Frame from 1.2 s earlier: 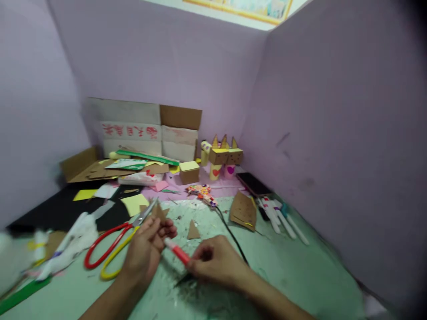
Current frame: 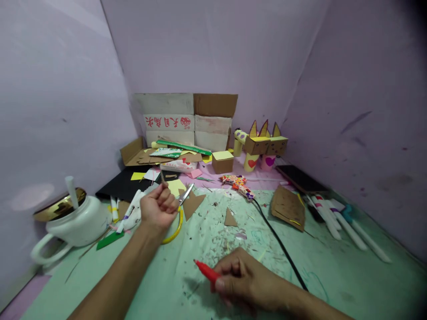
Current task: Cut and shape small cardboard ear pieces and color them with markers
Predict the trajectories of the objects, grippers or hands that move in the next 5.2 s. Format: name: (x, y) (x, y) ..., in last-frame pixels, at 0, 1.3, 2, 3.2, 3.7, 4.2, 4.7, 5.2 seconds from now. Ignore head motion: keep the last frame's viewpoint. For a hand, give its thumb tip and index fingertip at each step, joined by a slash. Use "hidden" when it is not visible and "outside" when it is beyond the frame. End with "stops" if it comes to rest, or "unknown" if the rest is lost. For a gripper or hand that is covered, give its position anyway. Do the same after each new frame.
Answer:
small cardboard triangle ear: (163, 179) (232, 222) (229, 217) stops
red marker: (210, 274) (245, 210) (254, 209) (244, 223) (246, 219) (249, 214) (252, 211) (251, 210)
left hand: (172, 188)/(171, 190) (232, 231)/(228, 240) (227, 226)/(223, 235) (226, 229)/(224, 235) (227, 228)/(225, 236) stops
right hand: (209, 273)/(216, 289) (232, 220)/(238, 207) (249, 205)/(244, 206) (240, 221)/(235, 219) (241, 218)/(237, 216) (244, 215)/(239, 213) (247, 211)/(243, 208) (247, 209)/(243, 206)

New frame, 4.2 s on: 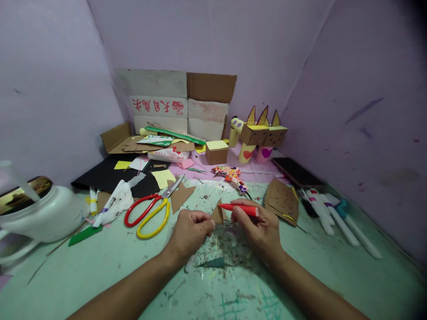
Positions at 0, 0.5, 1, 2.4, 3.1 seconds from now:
small cardboard triangle ear: (218, 215) (218, 214) (218, 214) (198, 214) (198, 214)
red marker: (240, 209) (244, 206) (244, 204) (231, 220) (246, 209)
translucent cap of red marker: (190, 264) (190, 264) (190, 264) (210, 224) (201, 209)
left hand: (216, 223)/(212, 233) (217, 222)/(211, 234) (217, 222)/(212, 232) (195, 202)/(190, 215) (205, 205)/(199, 204)
right hand: (234, 210)/(229, 208) (238, 206)/(234, 202) (238, 203)/(234, 201) (222, 229)/(224, 223) (244, 204)/(231, 201)

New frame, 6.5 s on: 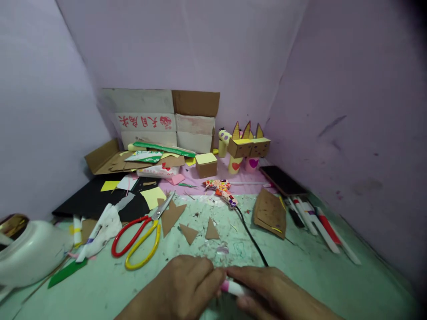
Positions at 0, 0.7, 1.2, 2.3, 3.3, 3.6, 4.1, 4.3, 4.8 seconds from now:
small cardboard triangle ear: (189, 234) (189, 234) (189, 234) (202, 229) (209, 231) (208, 230) (209, 232) stops
white marker with pink band: (239, 290) (219, 263) (220, 218) (238, 224) (252, 216) (244, 232) (241, 240) (239, 242) (241, 236)
translucent cap of pink marker: hidden hidden (171, 242) hidden hidden (165, 261) stops
left hand: (215, 283)/(222, 273) (202, 260)/(197, 266) (171, 228)/(174, 231) (205, 233)/(201, 231) (212, 237)/(210, 249) (212, 235)/(211, 246) (212, 233)/(210, 252) stops

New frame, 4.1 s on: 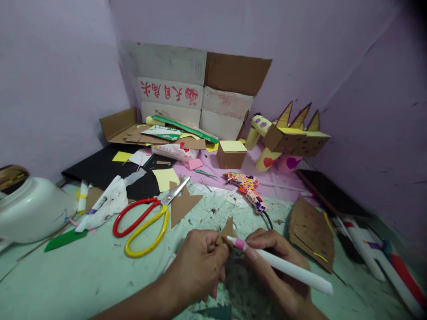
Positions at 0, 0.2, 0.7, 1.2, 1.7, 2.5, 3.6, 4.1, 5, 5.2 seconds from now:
white marker with pink band: (280, 265) (277, 268) (280, 260) (278, 259) (275, 262) (288, 254) (282, 250) (271, 268) (269, 259) (272, 254)
left hand: (233, 239)/(227, 263) (232, 243)/(227, 265) (235, 242)/(226, 267) (234, 245)/(226, 267) (235, 241)/(225, 267) (233, 243)/(224, 265) (234, 243)/(225, 263) (230, 245)/(224, 261) (228, 251)/(223, 262) (229, 247)/(224, 260)
right hand: (247, 249)/(248, 253) (245, 253)/(246, 255) (248, 242)/(248, 245) (246, 243)/(246, 247) (247, 246)/(246, 248) (257, 231)/(255, 233) (250, 234)/(251, 235) (241, 254)/(243, 259) (241, 244)/(243, 253) (242, 242)/(244, 250)

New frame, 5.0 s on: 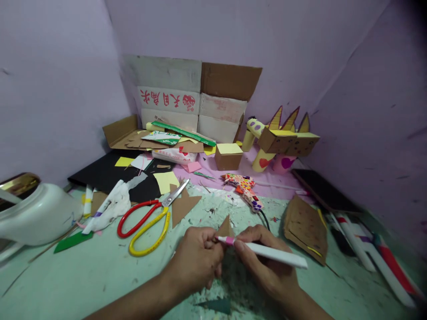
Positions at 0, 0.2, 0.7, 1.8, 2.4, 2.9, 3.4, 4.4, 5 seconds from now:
small cardboard triangle ear: (225, 229) (224, 229) (224, 229) (225, 233) (224, 230) (222, 235) stops
white marker with pink band: (263, 252) (265, 247) (264, 246) (276, 235) (271, 233) (254, 241) (268, 224) stops
left hand: (226, 247)/(221, 258) (227, 244)/(222, 256) (227, 246)/(223, 256) (229, 243)/(221, 260) (230, 238)/(221, 261) (230, 240)/(220, 243) (227, 242)/(222, 248) stops
right hand: (237, 239)/(240, 248) (238, 237)/(240, 246) (237, 236)/(240, 248) (248, 221)/(248, 230) (246, 221)/(244, 211) (229, 237)/(230, 228) (254, 216)/(245, 223) (251, 217)/(244, 226) (249, 218)/(242, 228)

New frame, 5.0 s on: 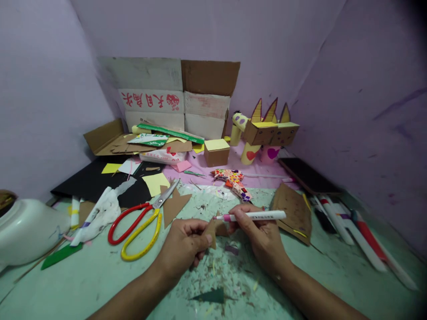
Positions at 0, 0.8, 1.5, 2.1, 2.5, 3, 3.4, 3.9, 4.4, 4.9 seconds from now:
white marker with pink band: (252, 216) (249, 221) (249, 222) (253, 219) (251, 220) (247, 223) (248, 227) stops
left hand: (217, 235)/(215, 242) (214, 233)/(215, 241) (212, 231)/(216, 239) (211, 231)/(214, 236) (210, 227)/(212, 230) (209, 227)/(210, 232) (210, 227)/(212, 233) (210, 228)/(211, 234) stops
right hand: (234, 210)/(230, 221) (231, 215)/(228, 228) (232, 217)/(229, 229) (237, 214)/(233, 223) (234, 219)/(231, 221) (229, 222)/(226, 221) (229, 227)/(227, 233) (228, 228)/(225, 233) (228, 228)/(226, 231) (230, 232)/(228, 235)

